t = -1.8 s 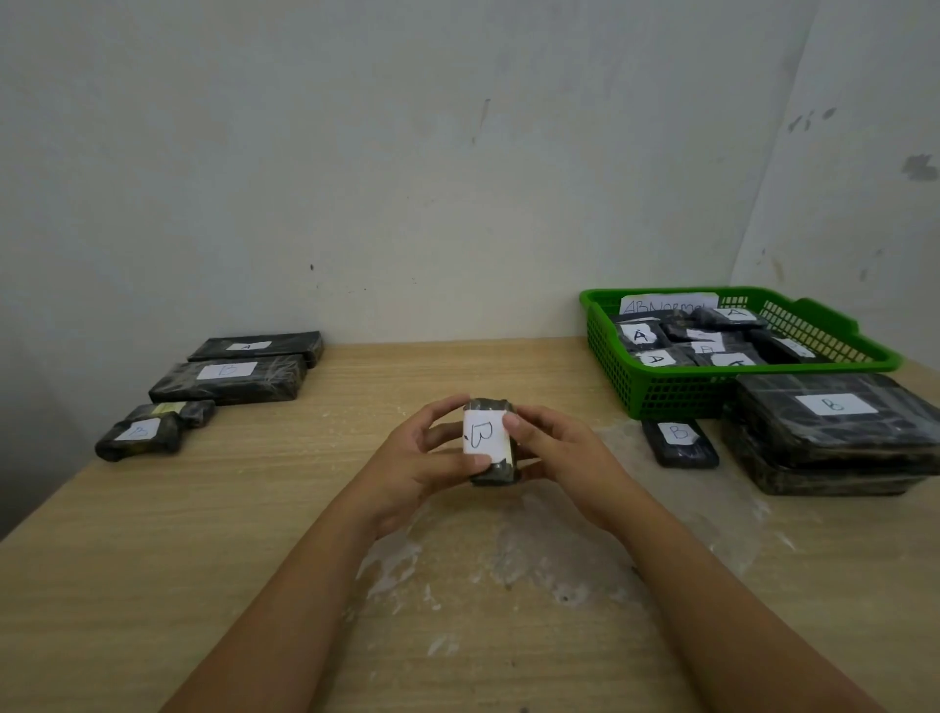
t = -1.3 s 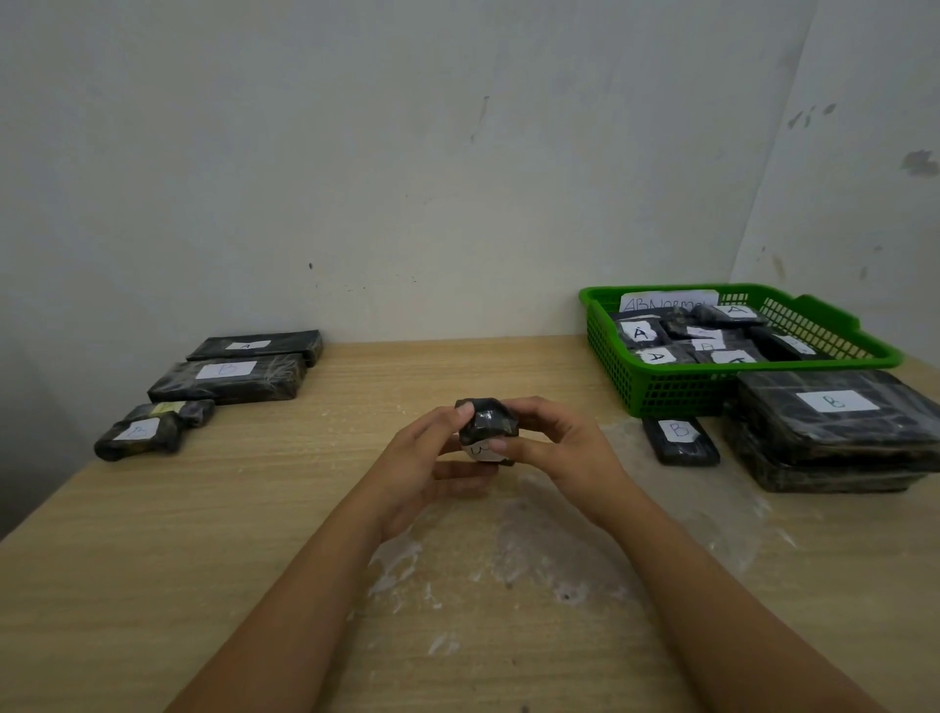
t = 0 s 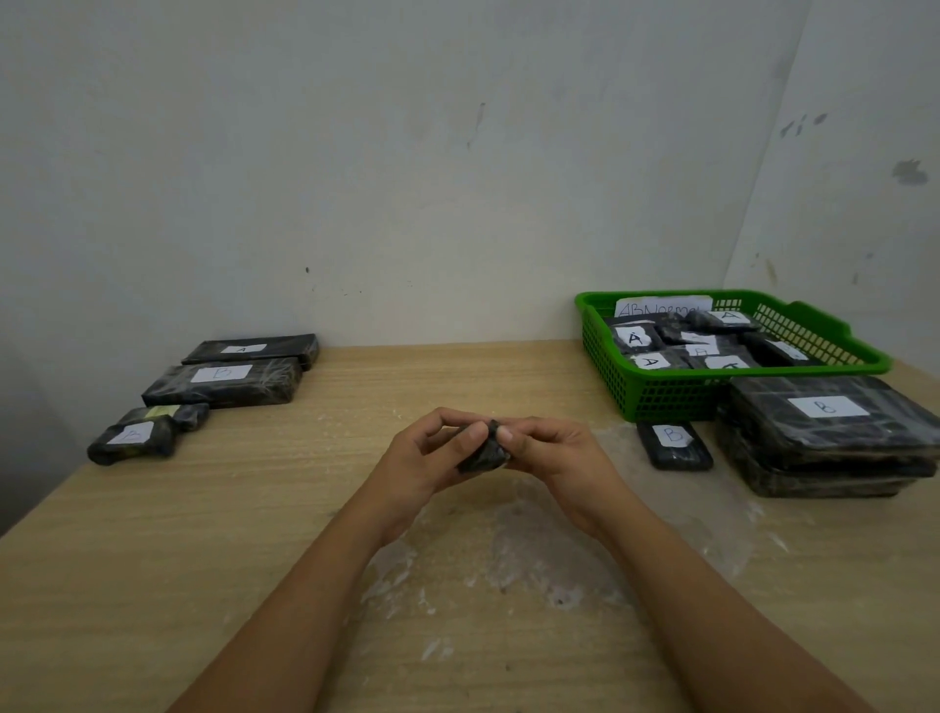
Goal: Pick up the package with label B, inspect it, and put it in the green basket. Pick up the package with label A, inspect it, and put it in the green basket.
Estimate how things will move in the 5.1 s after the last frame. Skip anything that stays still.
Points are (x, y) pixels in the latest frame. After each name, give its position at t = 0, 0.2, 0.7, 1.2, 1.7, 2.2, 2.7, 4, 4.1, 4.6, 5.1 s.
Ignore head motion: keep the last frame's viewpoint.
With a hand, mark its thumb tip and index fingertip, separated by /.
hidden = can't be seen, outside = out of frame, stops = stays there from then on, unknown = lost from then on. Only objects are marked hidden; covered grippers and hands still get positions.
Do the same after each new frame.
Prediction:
small black package with white B label: (483, 448) (470, 435) (492, 426) (508, 412) (599, 325) (653, 276) (619, 307) stops
left hand: (478, 431)/(487, 430) (466, 414)/(474, 424) (467, 416)/(461, 390) (468, 410)/(473, 396) (563, 331)/(560, 323) (637, 286)/(619, 265) (589, 301)/(596, 288) (394, 431)/(398, 425) (346, 449)/(351, 441) (141, 422)/(106, 426) (154, 433)/(108, 435)
right hand: (500, 434)/(488, 435) (488, 440)/(478, 423) (509, 426)/(506, 414) (522, 432)/(532, 384) (612, 337)/(621, 301) (664, 289)/(671, 264) (629, 308)/(634, 298) (409, 435)/(409, 421) (361, 455)/(360, 434) (319, 490)/(315, 469) (316, 492)/(313, 470)

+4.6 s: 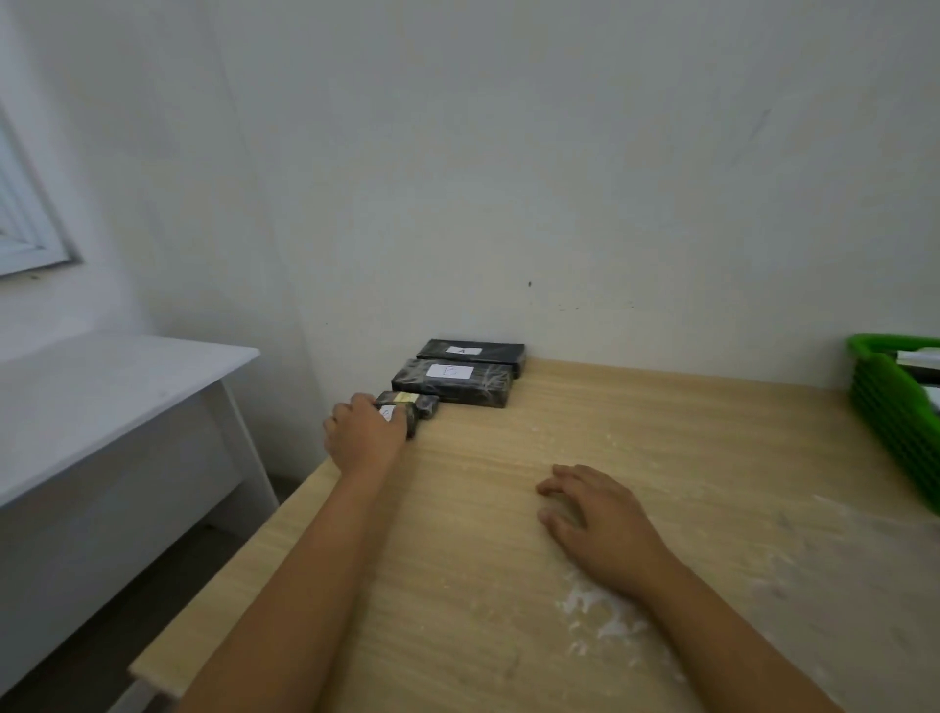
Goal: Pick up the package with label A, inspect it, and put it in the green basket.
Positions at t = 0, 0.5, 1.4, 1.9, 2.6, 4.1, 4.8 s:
small worn black package with white B label: (394, 419) (401, 419) (745, 493) (744, 492) (750, 494) (747, 503) (739, 501)
left hand: (398, 406)/(372, 404) (406, 418)/(374, 412) (720, 484)/(697, 461) (704, 471)/(696, 461) (708, 466)/(699, 460) (725, 473)/(721, 467) (716, 497)/(713, 473)
right hand: (541, 504)/(534, 481) (540, 506)/(533, 482) (737, 493)/(750, 473) (739, 492)/(752, 475) (740, 483)/(753, 474) (757, 472)/(746, 483) (739, 495)/(742, 478)

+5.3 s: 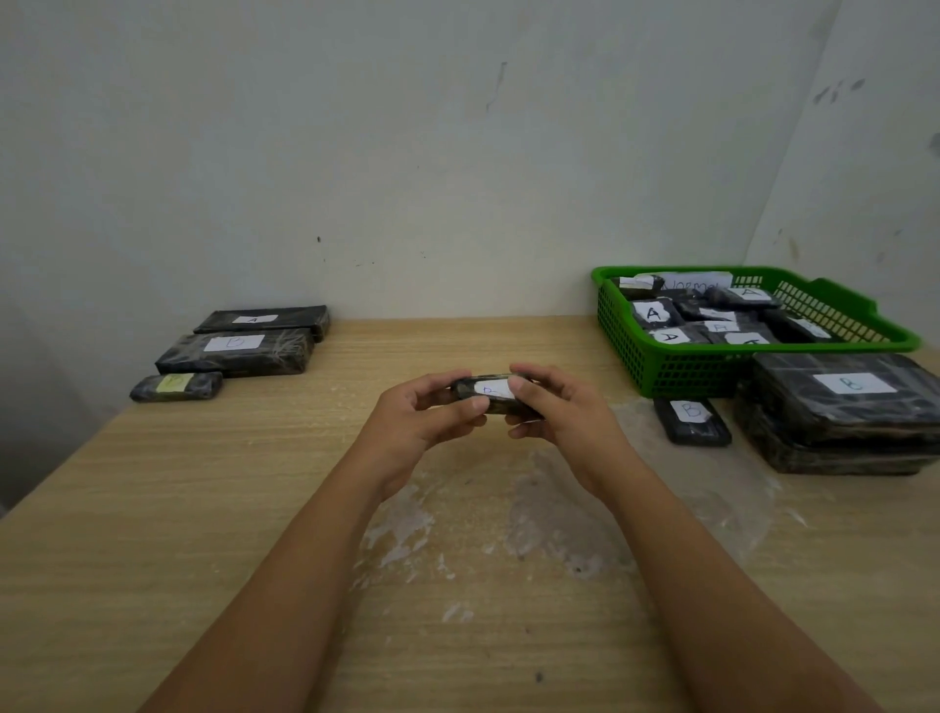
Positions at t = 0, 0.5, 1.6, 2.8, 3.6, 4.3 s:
left hand: (483, 406)/(474, 375) (480, 390)/(484, 390) (477, 397)/(479, 388) (468, 376)/(473, 395) (488, 404)/(482, 402) (478, 389)/(468, 375)
right hand: (511, 384)/(508, 372) (504, 396)/(512, 369) (500, 400)/(502, 387) (503, 389)/(501, 387) (502, 401)/(508, 394) (506, 392)/(505, 397)

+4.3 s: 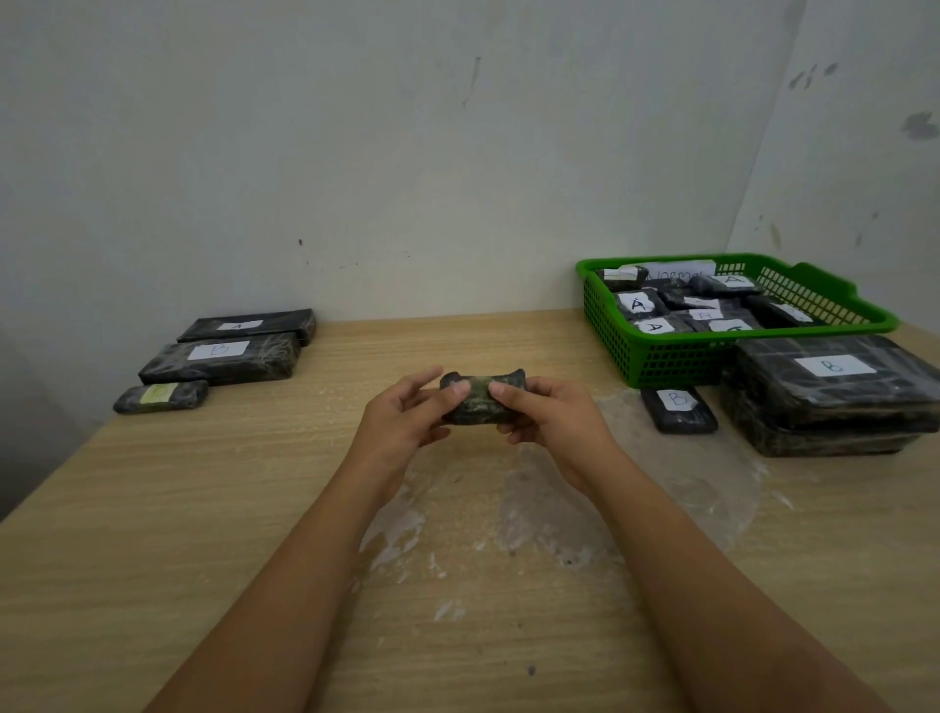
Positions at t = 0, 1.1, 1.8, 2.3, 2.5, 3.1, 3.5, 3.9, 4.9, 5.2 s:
small worn black package with white B label: (483, 397) (488, 395) (474, 392) (476, 413) (477, 409) (474, 408) (471, 420) (477, 408) (476, 382) (467, 387)
left hand: (463, 387)/(453, 373) (461, 392)/(470, 379) (445, 390)/(457, 383) (471, 389)/(478, 404) (472, 390)/(477, 404) (470, 387)/(479, 401) (474, 390)/(480, 406) (463, 367)/(491, 390) (462, 390)/(469, 370) (459, 381)/(456, 377)
right hand: (492, 389)/(491, 394) (493, 392)/(490, 371) (503, 384)/(488, 373) (495, 398)/(489, 391) (498, 391)/(489, 381) (494, 386)/(486, 374) (485, 392)/(483, 396) (489, 375)/(482, 383) stops

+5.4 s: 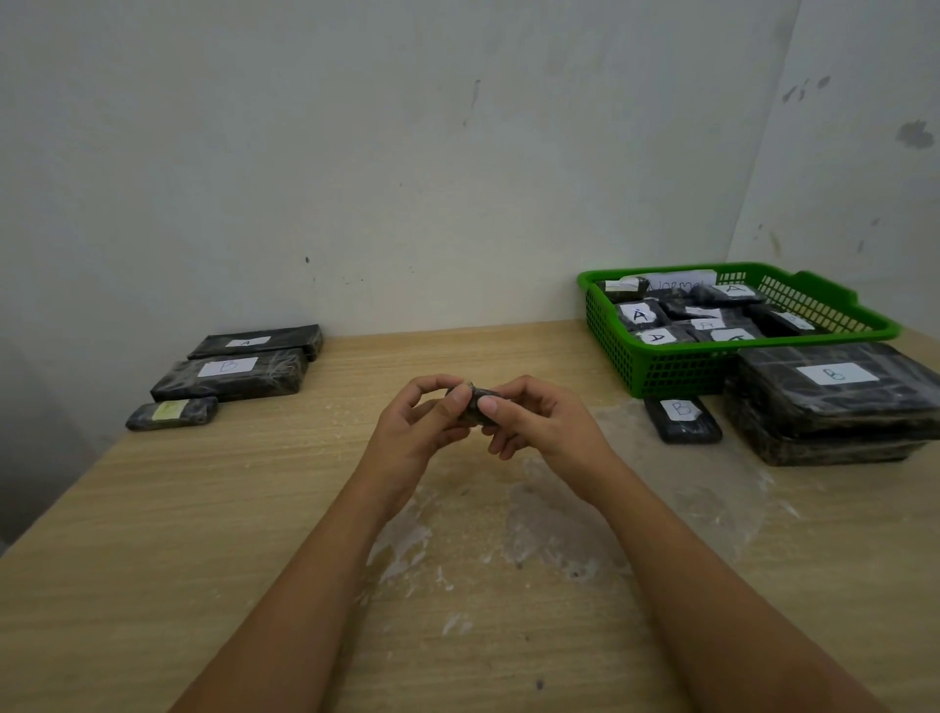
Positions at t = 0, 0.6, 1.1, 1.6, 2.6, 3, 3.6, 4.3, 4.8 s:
small worn black package with white B label: (473, 404) (480, 403) (480, 390) (484, 399) (553, 357) (654, 323) (672, 291) stops
left hand: (471, 387)/(462, 384) (473, 400)/(468, 386) (465, 401)/(467, 379) (451, 412)/(467, 384) (529, 361)/(533, 334) (636, 317)/(634, 295) (627, 307)/(602, 276) (627, 303)/(606, 277) (561, 328)/(563, 329)
right hand: (487, 402)/(484, 403) (494, 397)/(494, 404) (491, 402)/(491, 390) (508, 382)/(509, 382) (590, 354)/(584, 321) (690, 315)/(687, 294) (691, 284)/(700, 281) (692, 274)/(697, 280) (615, 299)/(612, 301)

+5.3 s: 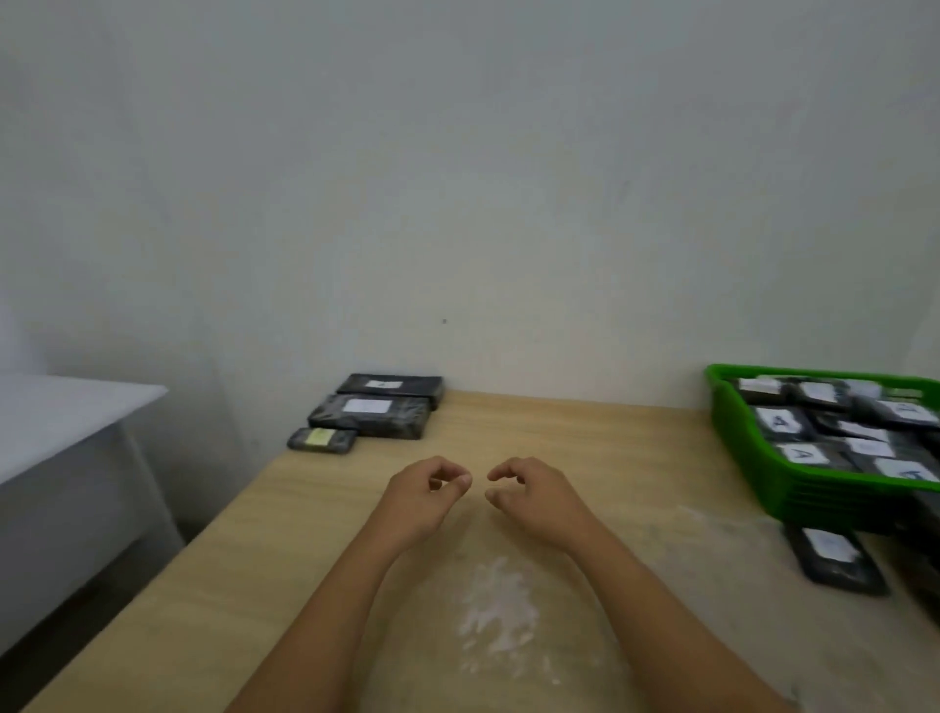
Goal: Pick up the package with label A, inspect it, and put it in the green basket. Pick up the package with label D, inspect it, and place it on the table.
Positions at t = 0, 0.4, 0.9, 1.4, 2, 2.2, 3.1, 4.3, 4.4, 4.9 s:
slim black package with yellow label: (322, 440) (322, 440) (320, 440) (477, 462) (674, 528) (663, 524) (663, 520) (665, 508) (667, 509) (675, 516)
left hand: (469, 476)/(468, 478) (322, 434)/(301, 432) (327, 432)/(288, 417) (466, 458)/(456, 441) (650, 519)/(648, 506) (635, 520)/(633, 503) (645, 516)/(632, 497) (654, 515)/(637, 481) (657, 519)/(639, 482) (655, 511)/(645, 491)
right hand: (487, 490)/(487, 478) (462, 505)/(462, 486) (459, 505)/(459, 484) (511, 516)/(522, 481) (680, 538)/(681, 528) (673, 527)/(673, 521) (680, 512)/(669, 511) stops

